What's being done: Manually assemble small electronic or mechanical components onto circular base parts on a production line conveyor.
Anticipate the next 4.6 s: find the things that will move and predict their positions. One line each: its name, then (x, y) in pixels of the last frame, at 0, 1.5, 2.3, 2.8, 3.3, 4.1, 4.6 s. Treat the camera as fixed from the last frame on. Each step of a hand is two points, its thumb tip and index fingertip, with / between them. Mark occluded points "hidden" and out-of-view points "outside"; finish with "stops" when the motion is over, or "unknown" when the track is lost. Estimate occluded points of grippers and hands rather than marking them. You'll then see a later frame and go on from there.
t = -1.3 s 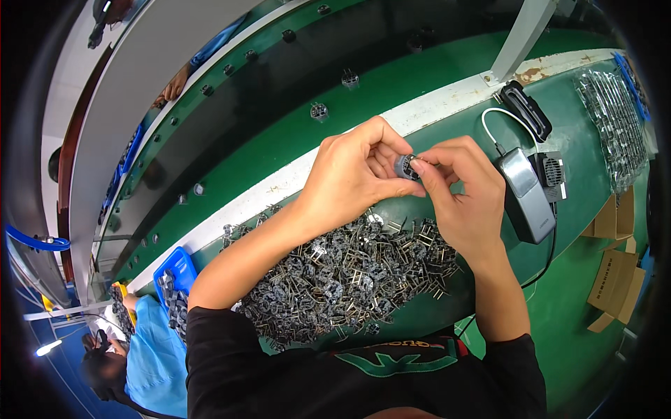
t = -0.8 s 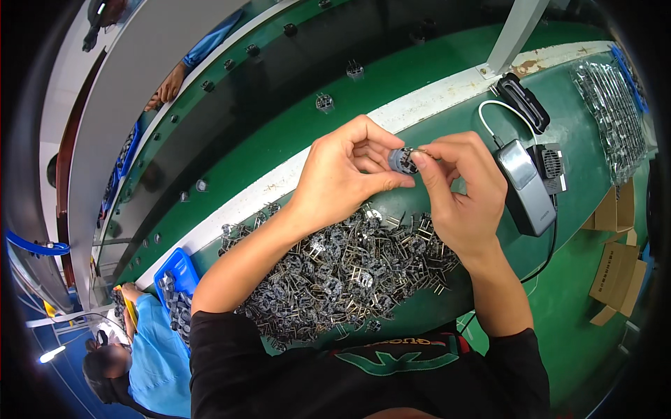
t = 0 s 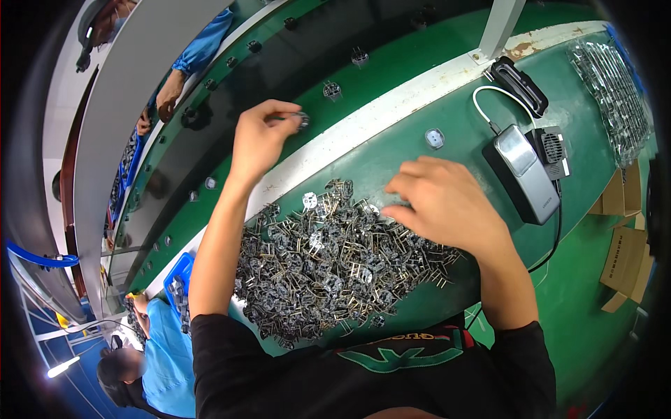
gray round base: (434, 138) (279, 232) (286, 267) (293, 268) (276, 135) (297, 120) (297, 120)
two-pin metal insert: hidden hidden (331, 233) (307, 261) (278, 132) (295, 119) (295, 119)
left hand: (299, 121)/(299, 112) (287, 245)/(281, 212) (304, 281)/(286, 246) (315, 278)/(298, 243) (273, 139)/(272, 128) (288, 327)/(245, 316) (226, 298)/(215, 287)
right hand: (395, 211)/(400, 191) (404, 175)/(404, 168) (328, 242)/(315, 232) (302, 261)/(286, 257) (417, 184)/(403, 171) (417, 215)/(415, 162) (335, 170)/(330, 161)

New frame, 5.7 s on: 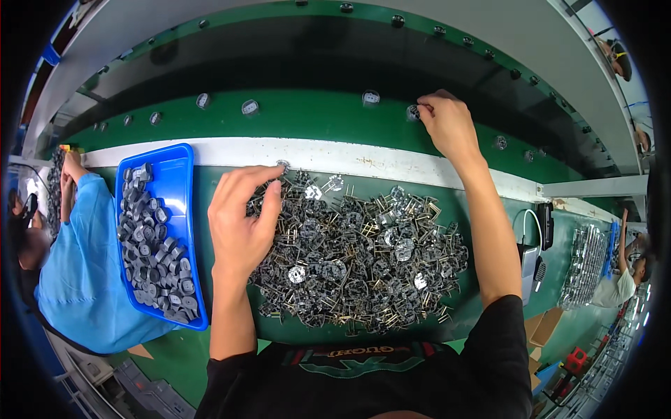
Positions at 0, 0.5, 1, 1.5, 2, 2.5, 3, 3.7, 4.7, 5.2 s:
two-pin metal insert: (414, 111) (427, 114) (440, 116) (440, 116) hidden hidden hidden hidden hidden hidden
gray round base: (370, 98) (370, 98) (370, 98) (370, 98) (414, 104) (445, 106) (442, 184) (426, 166) (458, 140) (458, 140)
two-pin metal insert: hidden hidden (436, 194) (445, 168) (446, 131) (446, 107) (451, 161) (424, 157) (458, 139) (458, 139)
gray round base: (250, 107) (250, 107) (250, 107) (250, 107) (250, 107) (250, 107) (250, 107) hidden (356, 108) (367, 114)
two-pin metal insert: hidden hidden hidden hidden hidden hidden hidden hidden (445, 207) (395, 179)
left hand: (273, 185)/(275, 171) (272, 188)/(275, 176) (317, 179)/(324, 167) (390, 142)/(391, 131) (405, 114)/(401, 85) (445, 113)/(444, 103) (420, 166)/(433, 148) (423, 177)/(418, 125) (351, 122)/(363, 101) (364, 128)/(370, 103)
right hand: (423, 107)/(422, 101) (434, 110)/(433, 104) (439, 190)/(433, 179) (449, 178)/(437, 157) (450, 127)/(447, 122) (449, 108)/(446, 103) (464, 163)/(465, 155) (436, 156)/(439, 145) (450, 205)/(443, 194) (410, 194)/(398, 182)

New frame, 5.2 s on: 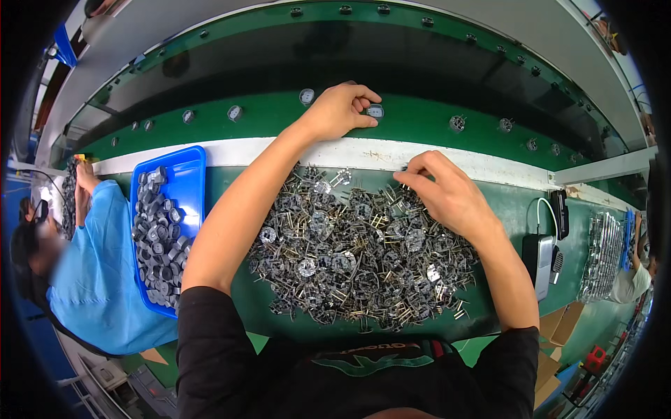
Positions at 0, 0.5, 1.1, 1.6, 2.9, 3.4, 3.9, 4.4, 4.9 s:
gray round base: (374, 111) (387, 115) (387, 120) (403, 112) hidden hidden (459, 119) stops
two-pin metal insert: (404, 171) (398, 116) (388, 119) (404, 111) hidden hidden (459, 118) stops
gray round base: (307, 96) (307, 96) (307, 96) hidden (385, 118) (388, 118) (399, 120) hidden hidden
two-pin metal insert: hidden hidden hidden hidden (385, 118) (388, 117) (399, 117) hidden hidden
gray round base: (235, 113) (235, 113) (235, 113) (235, 113) (235, 113) (235, 113) (320, 106) (321, 120) (311, 124)
two-pin metal insert: hidden hidden hidden hidden hidden hidden (404, 178) (367, 141) (318, 122)
left hand: (372, 125)/(376, 100) (384, 125)/(386, 97) (386, 130)/(386, 101) (370, 109)/(371, 86) (382, 131)/(376, 110) (381, 124)/(380, 105) (307, 121)/(310, 96) (326, 131)/(324, 111) (341, 133)/(327, 116)
right hand: (421, 185)/(407, 174) (397, 112)/(397, 107) (390, 114)/(393, 112) (405, 112)/(408, 107) (387, 114)/(391, 112) (393, 116)/(396, 110) (395, 167)/(391, 161) (377, 140)/(380, 134) (344, 112)/(350, 110)

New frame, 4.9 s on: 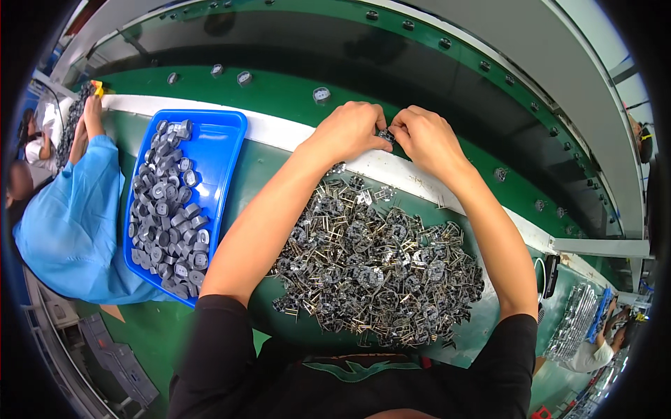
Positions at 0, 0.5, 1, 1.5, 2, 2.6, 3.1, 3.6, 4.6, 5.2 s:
gray round base: (321, 94) (330, 97) (338, 100) (343, 107) (350, 110) (436, 143) stops
two-pin metal insert: hidden hidden (439, 196) (351, 104) (353, 108) (435, 142) stops
gray round base: (244, 78) (244, 78) (244, 78) (244, 78) (244, 78) (282, 84) (309, 91) (317, 95) (330, 100) (330, 100)
two-pin metal insert: hidden hidden hidden hidden hidden (337, 168) (336, 127) (336, 95) (329, 99) (329, 99)
gray round base: (217, 70) (217, 70) (217, 70) (217, 70) (217, 70) (217, 70) (217, 70) (217, 70) (273, 77) (302, 86)
left hand: (385, 148)/(376, 128) (371, 118)/(365, 95) (345, 113)/(348, 91) (361, 119)/(350, 101) (369, 122)/(356, 106) (298, 77)/(293, 65) (319, 101)/(329, 77) (340, 110)/(323, 92) (290, 80)/(289, 65) (320, 98)/(313, 75)
right hand: (395, 130)/(400, 130) (422, 159)/(430, 147) (444, 195)/(443, 186) (368, 99)/(375, 99) (374, 105)/(381, 106) (353, 172)/(340, 161) (357, 121)/(355, 115) (338, 87)/(345, 85) (326, 162)/(309, 157) (333, 112)/(327, 111)

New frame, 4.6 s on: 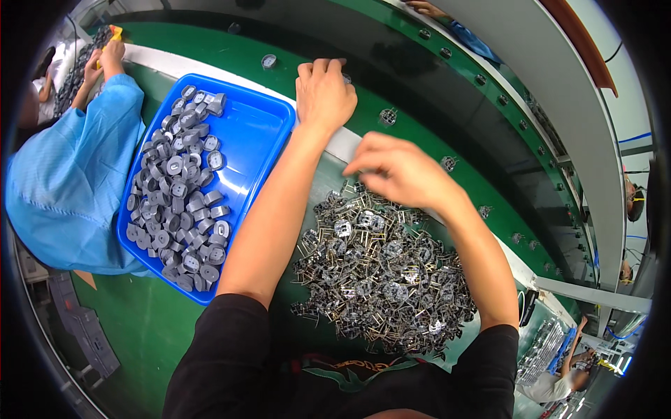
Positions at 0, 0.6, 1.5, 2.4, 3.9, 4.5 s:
gray round base: (346, 79) (364, 94) (374, 104) (394, 117) hidden hidden
two-pin metal insert: hidden (384, 130) (377, 104) (394, 116) hidden hidden
gray round base: (268, 62) (268, 62) (268, 62) hidden (374, 101) (382, 109)
two-pin metal insert: hidden hidden hidden (370, 191) (378, 102) (386, 110)
left hand: (342, 80)/(344, 65) (366, 106)/(364, 81) (373, 114)/(367, 99) (336, 89)/(337, 69) (377, 113)/(375, 91) (382, 112)/(386, 89)
right hand: (369, 176)/(354, 167) (386, 128)/(379, 125) (383, 101)/(390, 103) (370, 195)/(369, 186) (383, 97)/(389, 100) (390, 106)/(399, 106)

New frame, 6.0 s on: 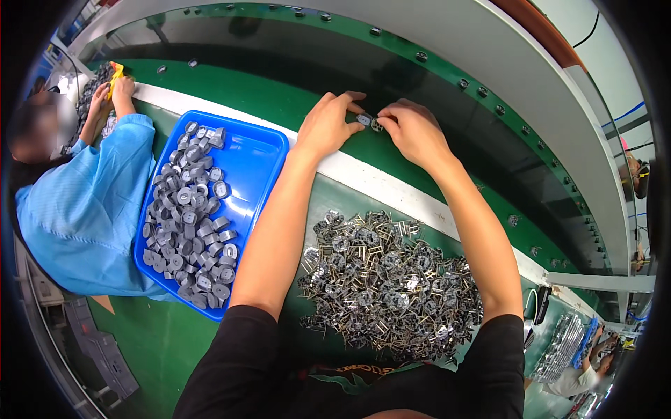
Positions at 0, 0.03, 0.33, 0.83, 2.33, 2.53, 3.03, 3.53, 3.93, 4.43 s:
gray round base: (364, 120) (365, 120) (367, 122) (379, 122) stops
gray round base: hidden hidden hidden hidden (462, 266) (465, 262) (481, 289) (478, 302) (477, 291) (483, 289)
gray round base: hidden hidden hidden hidden (430, 302) (445, 306) stops
two-pin metal insert: hidden hidden hidden hidden (488, 287) (503, 283) (494, 296) (485, 304) (479, 292) (485, 291)
left hand: (359, 126)/(360, 101) (360, 127)/(360, 101) (361, 128)/(361, 99) (347, 116)/(344, 91) (470, 260)/(477, 249) (478, 249)/(475, 250) (484, 284)/(487, 267) (472, 298)/(479, 285) (469, 293)/(480, 277) (474, 291)/(487, 274)
right hand: (385, 123)/(385, 122) (381, 118)/(383, 118) (372, 117)/(378, 116) (404, 136)/(405, 123) (493, 281)/(499, 268) (504, 282)/(509, 269) (490, 299)/(501, 294) (482, 307)/(495, 303) (482, 294)/(494, 291) (485, 292)/(497, 290)

